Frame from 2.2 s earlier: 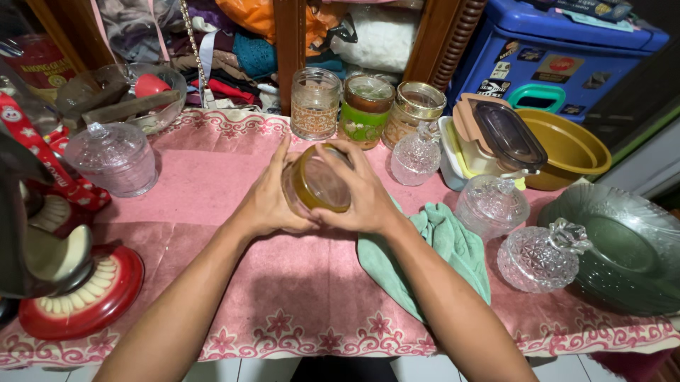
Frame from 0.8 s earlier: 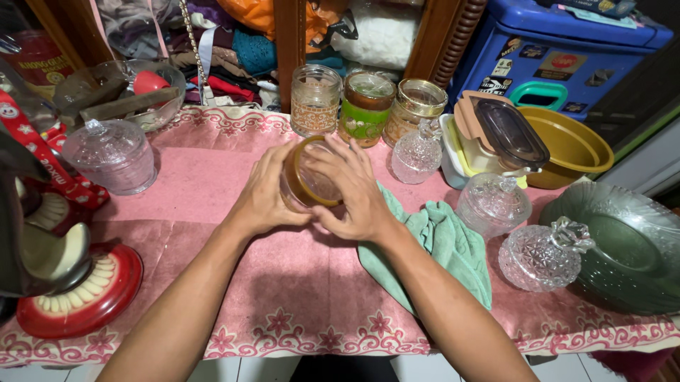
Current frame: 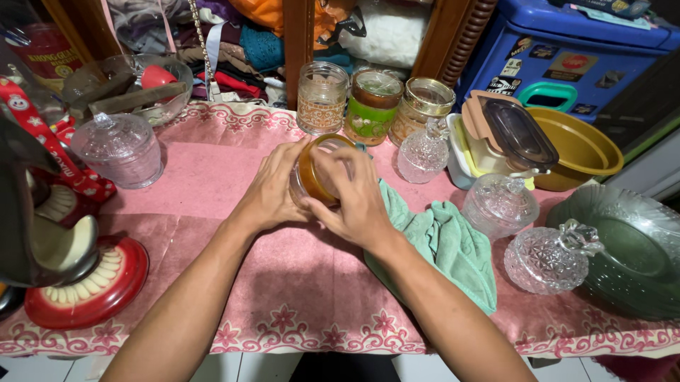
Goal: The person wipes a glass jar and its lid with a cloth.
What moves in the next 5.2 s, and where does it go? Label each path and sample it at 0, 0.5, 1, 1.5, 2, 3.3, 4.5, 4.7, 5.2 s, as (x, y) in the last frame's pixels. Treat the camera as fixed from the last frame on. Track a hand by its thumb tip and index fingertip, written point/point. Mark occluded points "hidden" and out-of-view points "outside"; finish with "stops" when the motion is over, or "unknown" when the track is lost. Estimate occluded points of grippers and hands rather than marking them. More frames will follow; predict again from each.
clear glass jar with gold pattern: (310, 180) (301, 179) (297, 175) (226, 144) stops
gold-rimmed clear jar lid: (326, 169) (316, 154) (325, 139) (359, 152) (338, 166) (314, 164) (302, 149) (309, 157) (327, 178)
small dark teal rag: (363, 154) (363, 154) (363, 154) (363, 154) (363, 154) (313, 148) (304, 148) (325, 139) (327, 134)
left hand: (321, 219)/(307, 136) (311, 208)/(277, 123) (314, 203)/(264, 120) (261, 155)/(173, 122) (360, 203)/(333, 124) (293, 139)/(321, 148) (268, 134)/(304, 132) (314, 153)/(329, 142) (325, 154)/(324, 128)
right hand: (307, 201)/(319, 153) (307, 201)/(316, 174) (327, 171)/(333, 143) (391, 140)/(386, 127) (363, 149)/(355, 147) (340, 167)/(341, 155) (302, 207)/(301, 159) (323, 183)/(328, 139) (340, 164)/(329, 143)

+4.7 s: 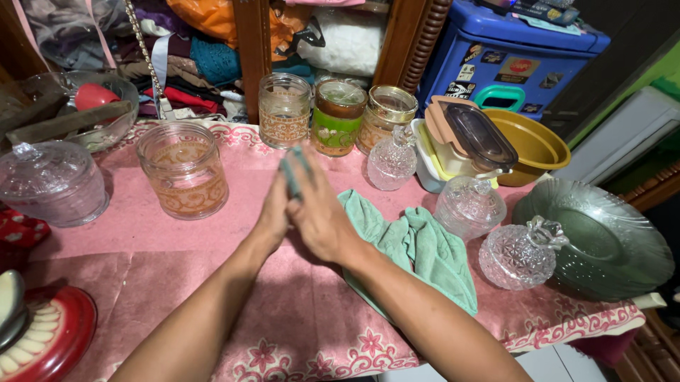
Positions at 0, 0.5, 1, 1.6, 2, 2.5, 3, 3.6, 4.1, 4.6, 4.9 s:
gold-rimmed clear jar lid: (275, 174) (297, 195) (279, 171) (282, 166) (302, 172) (310, 184) (313, 184) (296, 181) (282, 173) (286, 180) (290, 178)
small dark teal rag: (293, 171) (296, 160) (284, 166) (302, 150) (324, 163) (310, 164) (317, 164) (324, 164) (293, 180) (290, 173) (303, 177)
left hand: (280, 170)/(295, 157) (292, 172)/(289, 143) (262, 161)/(269, 135) (255, 162)/(261, 144) (269, 163)/(298, 150) (309, 185)/(320, 179) (278, 165)/(282, 152) (273, 164)/(290, 153) (249, 151)/(286, 155) (255, 153)/(286, 157) (265, 159)/(303, 163)
right hand: (294, 204)/(294, 156) (310, 181)/(296, 160) (297, 190)/(291, 164) (310, 176)/(312, 148) (325, 164)/(329, 149) (323, 166)/(314, 154) (347, 151)/(331, 170) (327, 168)/(324, 156) (298, 196)/(297, 193) (297, 216)/(282, 190) (300, 201)/(296, 187)

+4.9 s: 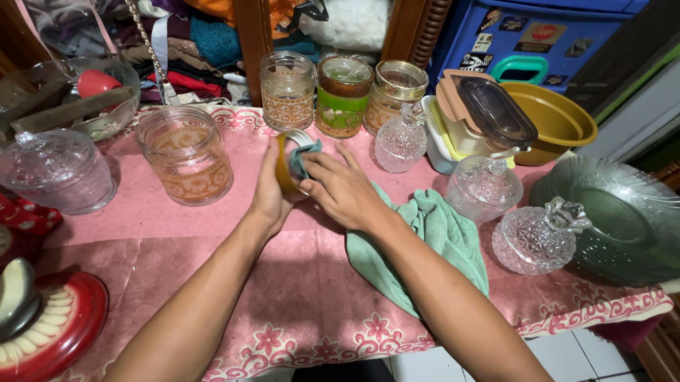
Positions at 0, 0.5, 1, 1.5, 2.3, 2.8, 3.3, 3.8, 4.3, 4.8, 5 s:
gold-rimmed clear jar lid: (294, 161) (284, 157) (277, 154) (280, 157) (280, 154) (282, 158) (287, 164) (291, 167) (302, 171) (278, 151) (276, 151)
small dark teal rag: (304, 158) (277, 173) (319, 152) (332, 166) stops
large mint green towel: (421, 244) (421, 244) (421, 244) (401, 240) (405, 238) (405, 236) (410, 234) (406, 239) (394, 240) (376, 244) (381, 239)
left hand: (268, 141)/(307, 145) (259, 136)/(287, 135) (257, 129)/(264, 117) (261, 137)/(270, 126) (238, 134)/(268, 126) (242, 137)/(276, 132) (255, 145)/(283, 136) (262, 141)/(301, 141) (274, 133)/(310, 150) (239, 132)/(281, 126) (234, 133)/(286, 137)
right hand: (304, 185)/(301, 170) (302, 187)/(290, 178) (341, 152)/(338, 148) (345, 174)/(362, 176) (297, 190)/(292, 184) (293, 203)/(277, 169) (296, 211)/(278, 170) (306, 194)/(292, 149) (313, 208)/(281, 177) (292, 192)/(285, 145) (298, 192)/(295, 180)

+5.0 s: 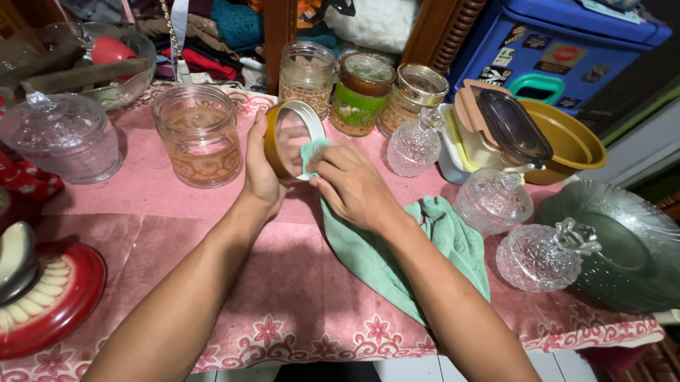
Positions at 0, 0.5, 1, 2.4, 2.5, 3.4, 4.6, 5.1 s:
gold-rimmed clear jar lid: (294, 140) (295, 141) (295, 147) (325, 151) (318, 142) (297, 144) (306, 157) (297, 144)
large mint green towel: (402, 242) (393, 248) (396, 251) (403, 243) (402, 243) (392, 259) (400, 256) (399, 258)
left hand: (256, 117)/(306, 127) (262, 115)/(295, 113) (267, 110)/(299, 118) (323, 165)/(325, 113) (306, 155)/(313, 108) (259, 126)/(293, 111) (283, 130)/(309, 125) (260, 118)/(292, 118)
right hand: (314, 184)/(312, 171) (330, 182)/(307, 170) (328, 178)/(311, 156) (346, 159)/(339, 142) (321, 178)/(322, 141) (312, 197)/(290, 170) (300, 193)/(315, 148) (304, 189)/(299, 170)

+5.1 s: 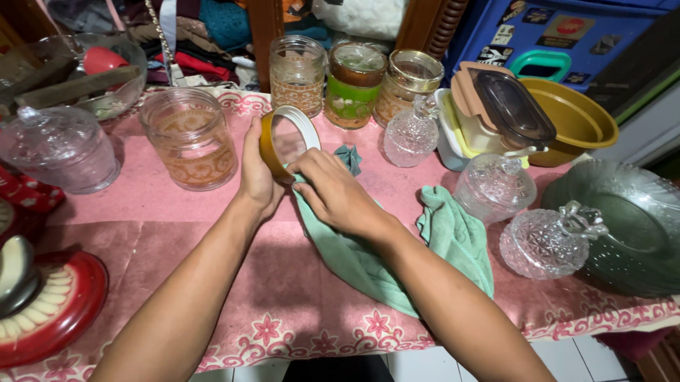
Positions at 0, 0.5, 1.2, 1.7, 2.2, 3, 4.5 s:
gold-rimmed clear jar lid: (289, 143) (362, 115) (367, 128) (328, 155) (339, 157) (354, 160) (307, 130)
large mint green towel: (391, 253) (397, 211) (398, 212) (390, 224) (387, 240) (393, 231) (386, 239)
left hand: (249, 119)/(284, 117) (356, 200)/(357, 182) (347, 183)/(330, 215) (287, 131)/(312, 140) (320, 155)/(333, 153) (348, 188)/(358, 173) (292, 131)/(307, 111)
right hand: (296, 188)/(290, 169) (408, 112)/(392, 123) (415, 115)/(399, 126) (376, 123)/(363, 134) (321, 161)/(310, 127) (373, 128)/(356, 129) (325, 149)/(335, 113)

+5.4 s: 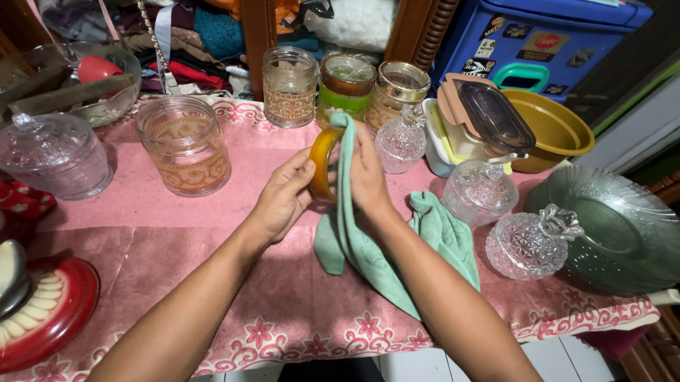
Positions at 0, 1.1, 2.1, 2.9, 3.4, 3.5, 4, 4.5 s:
clear glass jar with gold pattern: (185, 146) (185, 146) (185, 146) (185, 146) (185, 146) (185, 146) (185, 146) (183, 130)
gold-rimmed clear jar lid: (327, 163) (323, 160) (325, 167) (327, 150) (263, 132) (258, 139) (247, 143) (256, 148)
large mint green towel: (380, 242) (381, 240) (374, 236) (370, 228) (376, 220) (381, 219) (392, 238) (426, 235)
left hand: (309, 162)/(328, 147) (326, 170)/(315, 145) (294, 144)/(316, 151) (335, 190)/(339, 169) (281, 161)/(282, 148) (275, 165)/(278, 153) (273, 160)/(281, 141) (219, 132)/(211, 124)
right hand: (352, 138)/(341, 127) (349, 136)/(342, 122) (351, 132)/(335, 125) (369, 134)/(337, 137) (390, 116)/(363, 126) (409, 118)/(384, 116) (348, 160)/(364, 163) (330, 198)/(333, 177)

